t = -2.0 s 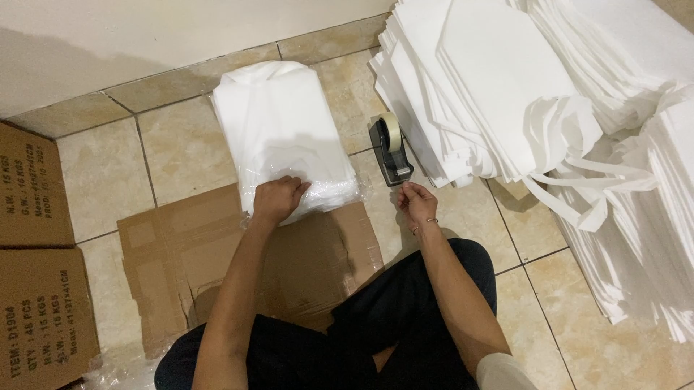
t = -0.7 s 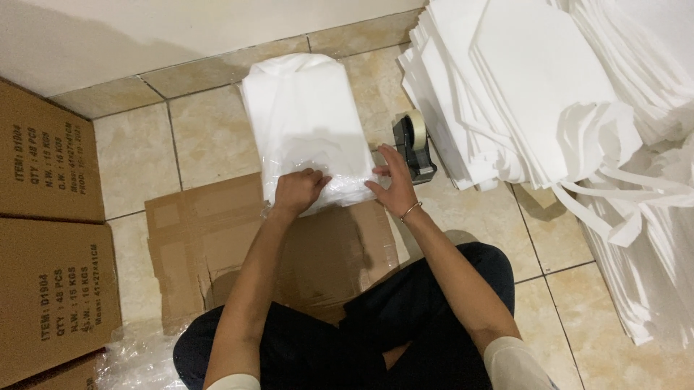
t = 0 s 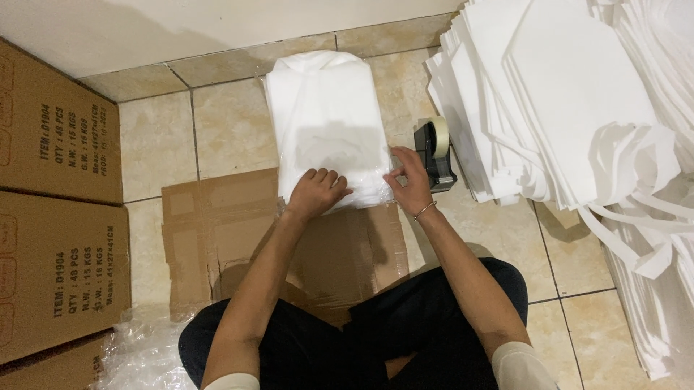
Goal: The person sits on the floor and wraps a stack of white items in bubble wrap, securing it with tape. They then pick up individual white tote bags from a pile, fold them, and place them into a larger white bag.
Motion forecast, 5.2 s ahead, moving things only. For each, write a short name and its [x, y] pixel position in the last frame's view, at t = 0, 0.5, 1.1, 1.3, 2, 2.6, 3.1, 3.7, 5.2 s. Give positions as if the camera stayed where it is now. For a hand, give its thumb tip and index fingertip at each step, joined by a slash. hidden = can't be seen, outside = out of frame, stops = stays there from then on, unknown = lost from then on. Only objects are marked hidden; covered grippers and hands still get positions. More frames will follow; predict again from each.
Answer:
left hand: [348, 190]/[340, 181] [369, 189]/[364, 175] [370, 187]/[368, 184] [367, 185]/[379, 181] [369, 187]/[385, 171] [370, 184]/[381, 169] [371, 178]/[367, 171] [371, 177]/[368, 171] [368, 179]/[374, 168]
right hand: [388, 175]/[392, 151] [390, 173]/[396, 148] [380, 192]/[397, 164] [385, 193]/[400, 164] [387, 188]/[392, 177] [381, 176]/[379, 155] [388, 186]/[395, 162] [377, 185]/[387, 167] [373, 167]/[394, 140]

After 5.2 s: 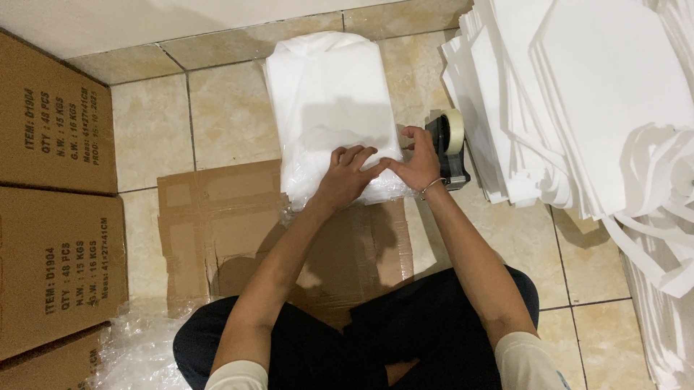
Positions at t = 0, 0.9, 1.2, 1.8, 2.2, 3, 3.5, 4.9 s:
left hand: [373, 174]/[381, 162] [372, 167]/[376, 157] [375, 168]/[377, 157] [355, 197]/[353, 178] [302, 209]/[301, 199] [305, 218]/[307, 216] [302, 203]/[303, 201] [315, 190]/[312, 177]
right hand: [380, 161]/[403, 132] [434, 166]/[440, 156] [451, 165]/[459, 161] [457, 167]/[455, 166] [457, 170]/[457, 168] [335, 203]/[338, 197] [329, 186]/[336, 187] [322, 183]/[326, 182]

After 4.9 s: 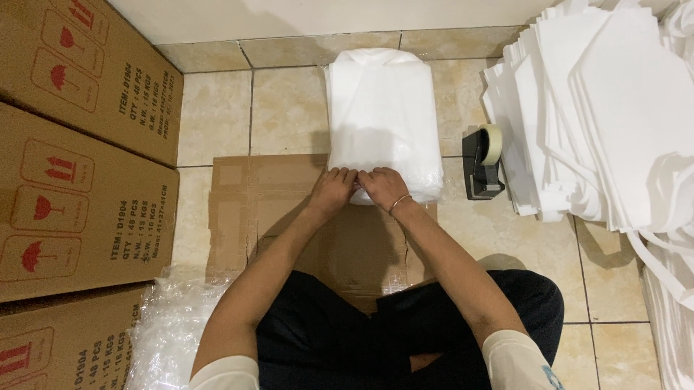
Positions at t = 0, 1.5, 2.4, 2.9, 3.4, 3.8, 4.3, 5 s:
left hand: [355, 186]/[354, 174] [377, 176]/[367, 175] stops
right hand: [362, 181]/[365, 181] [384, 171]/[392, 173] [488, 180]/[489, 180] [496, 185]/[493, 186] [495, 196]/[495, 197] [493, 202]/[495, 207] [484, 203]/[480, 208] [446, 211]/[446, 207]

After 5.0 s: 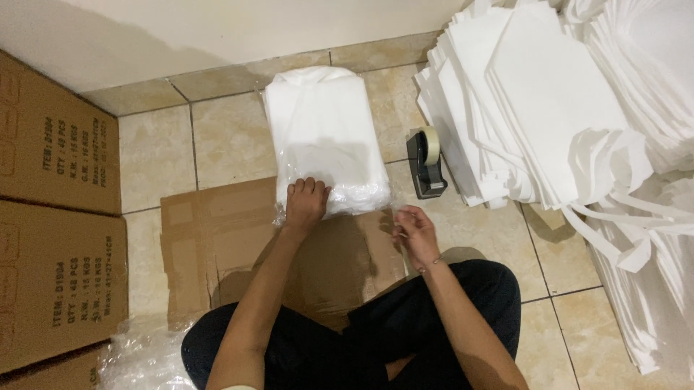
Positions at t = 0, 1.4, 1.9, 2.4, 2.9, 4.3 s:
left hand: [328, 187]/[319, 191] [325, 187]/[320, 189] [326, 187]/[321, 186] [326, 181]/[321, 178] [315, 202]/[304, 194] [308, 196]/[300, 201]
right hand: [399, 214]/[398, 210] [326, 216]/[331, 186] [322, 185]/[316, 167] [333, 194]/[331, 177] [337, 188]/[330, 176] [317, 203]/[319, 175]

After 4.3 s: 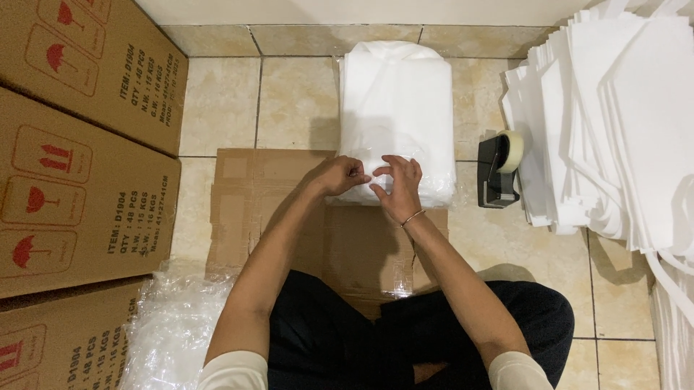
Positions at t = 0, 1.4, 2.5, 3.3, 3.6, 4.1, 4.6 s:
left hand: [367, 179]/[357, 182] [378, 203]/[375, 165] [384, 203]/[383, 156] [384, 207]/[391, 162] [380, 209]/[386, 171] [379, 208]/[389, 165] [381, 206]/[391, 163]
right hand: [371, 187]/[382, 160] [386, 188]/[394, 160] [389, 204]/[408, 156] [389, 203]/[406, 156] [372, 161]/[387, 112] [363, 147]/[374, 111] [367, 145]/[377, 111]

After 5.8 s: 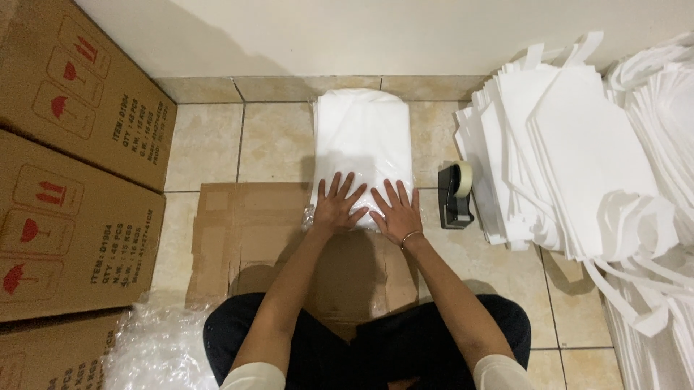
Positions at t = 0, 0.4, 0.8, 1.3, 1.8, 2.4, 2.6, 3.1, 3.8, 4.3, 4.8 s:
plastic-wrapped stack of white bags: [362, 160] [362, 159] [361, 166] [292, 176] [223, 168] [214, 168] stops
left hand: [367, 210]/[366, 185] [328, 181]/[305, 174] [334, 189]/[314, 189] [252, 196]/[250, 197] [178, 192]/[156, 187] [247, 209]/[228, 179] [248, 205]/[228, 179] [259, 207]/[243, 177] [269, 232]/[268, 197] [325, 236]/[328, 205] [350, 253]/[347, 227]
right hand: [371, 214]/[371, 192] [397, 205]/[420, 188] [395, 204]/[403, 201] [322, 208]/[335, 198] [247, 205]/[262, 191] [272, 215]/[286, 204] [302, 242]/[308, 233] [406, 224]/[414, 210] [447, 215]/[476, 211] [452, 224]/[478, 223] [452, 223]/[482, 219]

